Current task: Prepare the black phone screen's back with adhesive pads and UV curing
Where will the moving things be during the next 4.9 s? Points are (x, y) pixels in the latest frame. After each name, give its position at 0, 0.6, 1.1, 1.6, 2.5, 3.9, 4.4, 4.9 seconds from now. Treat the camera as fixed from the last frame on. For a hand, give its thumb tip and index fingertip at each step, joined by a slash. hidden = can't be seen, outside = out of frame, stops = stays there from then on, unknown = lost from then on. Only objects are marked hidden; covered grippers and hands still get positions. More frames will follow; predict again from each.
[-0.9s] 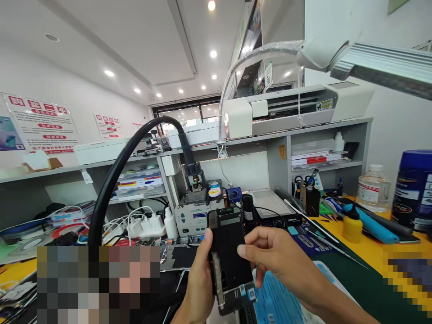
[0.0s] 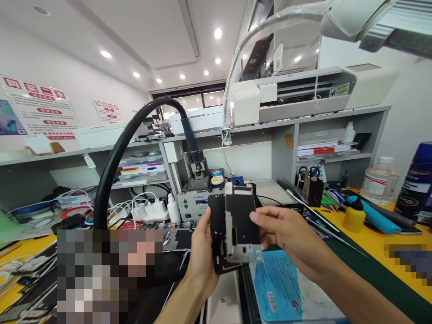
black phone screen with flex cables: (221, 230) (228, 231) (220, 232) (222, 231) (232, 224) (226, 219) (229, 214) (234, 213)
metal backplate with black film: (242, 223) (254, 210) (243, 223) (250, 218) (263, 212) (252, 213) (257, 207) (261, 203)
left hand: (215, 208)/(230, 207) (215, 207)/(240, 213) (213, 210)/(229, 211) (213, 210)/(231, 212) (230, 229)/(241, 215) (237, 237)/(237, 220) (238, 246)/(238, 215) (238, 253)/(243, 217)
right hand: (250, 213)/(253, 220) (257, 210)/(255, 211) (250, 213)/(252, 218) (255, 211)/(256, 214) (268, 206)/(262, 200) (259, 206)/(259, 204) (265, 201)/(265, 201) (268, 198)/(267, 198)

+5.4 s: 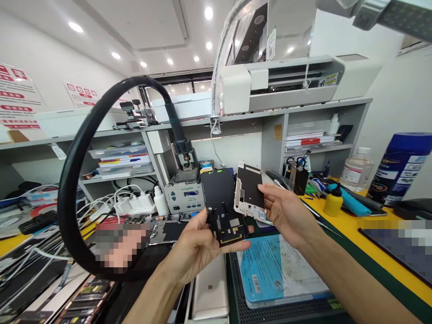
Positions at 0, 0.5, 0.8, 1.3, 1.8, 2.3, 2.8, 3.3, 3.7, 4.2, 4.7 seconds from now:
black phone screen with flex cables: (223, 205) (219, 203) (201, 194) (206, 194) (215, 198) (199, 192) (206, 193) (205, 193) (205, 193) (204, 194) (206, 197)
metal backplate with black film: (252, 193) (260, 199) (269, 222) (266, 255) (262, 260) stops
left hand: (220, 249)/(235, 206) (207, 202)/(230, 198) (202, 202)/(212, 194) (222, 222)/(220, 198) (235, 232)/(232, 205) (216, 211)/(213, 189) (222, 218)/(217, 189) (220, 219)/(222, 196) (218, 214)/(222, 197) (219, 211)/(225, 198) (218, 210)/(223, 198)
right hand: (258, 186)/(258, 188) (263, 186)/(256, 187) (263, 208)/(264, 212) (262, 239)/(259, 244) (227, 222)/(239, 241) (231, 236)/(243, 248) (230, 216)/(232, 229) (234, 224)/(232, 232) (234, 227)/(238, 235) (233, 228)/(236, 237) (236, 221)/(238, 241)

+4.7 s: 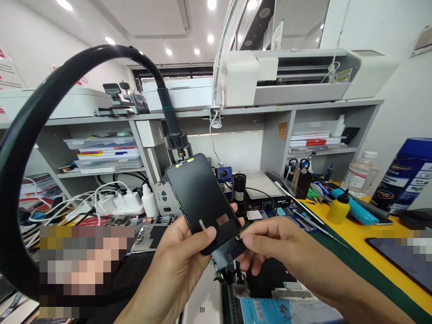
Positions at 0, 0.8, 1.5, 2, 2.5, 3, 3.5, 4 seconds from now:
black phone screen with flex cables: (203, 202) (206, 201) (207, 204) (206, 202) (206, 203) (206, 202) (211, 214) (215, 217)
left hand: (217, 220)/(223, 204) (224, 227)/(229, 206) (223, 226)/(228, 208) (224, 226)/(229, 205) (223, 227)/(228, 206) (223, 227)/(226, 206) (218, 227)/(217, 205) (214, 229)/(211, 224)
right hand: (239, 235)/(241, 261) (238, 241)/(246, 261) (240, 242)/(246, 262) (238, 245)/(247, 257) (235, 241)/(244, 254) (238, 243)/(246, 260) (248, 232)/(236, 237) (247, 229)/(235, 231)

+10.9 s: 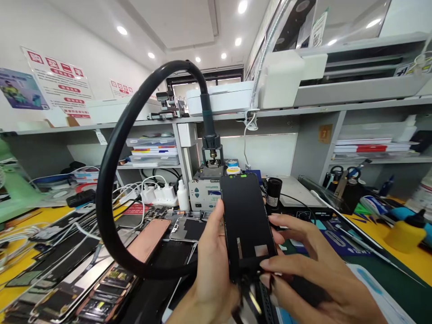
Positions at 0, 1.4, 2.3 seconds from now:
black phone screen with flex cables: (247, 225) (255, 235) (246, 228)
left hand: (224, 202)/(271, 212) (238, 212)/(263, 213) (235, 211)/(262, 219)
right hand: (275, 272)/(266, 273) (266, 251)/(274, 280) (290, 212)/(290, 230)

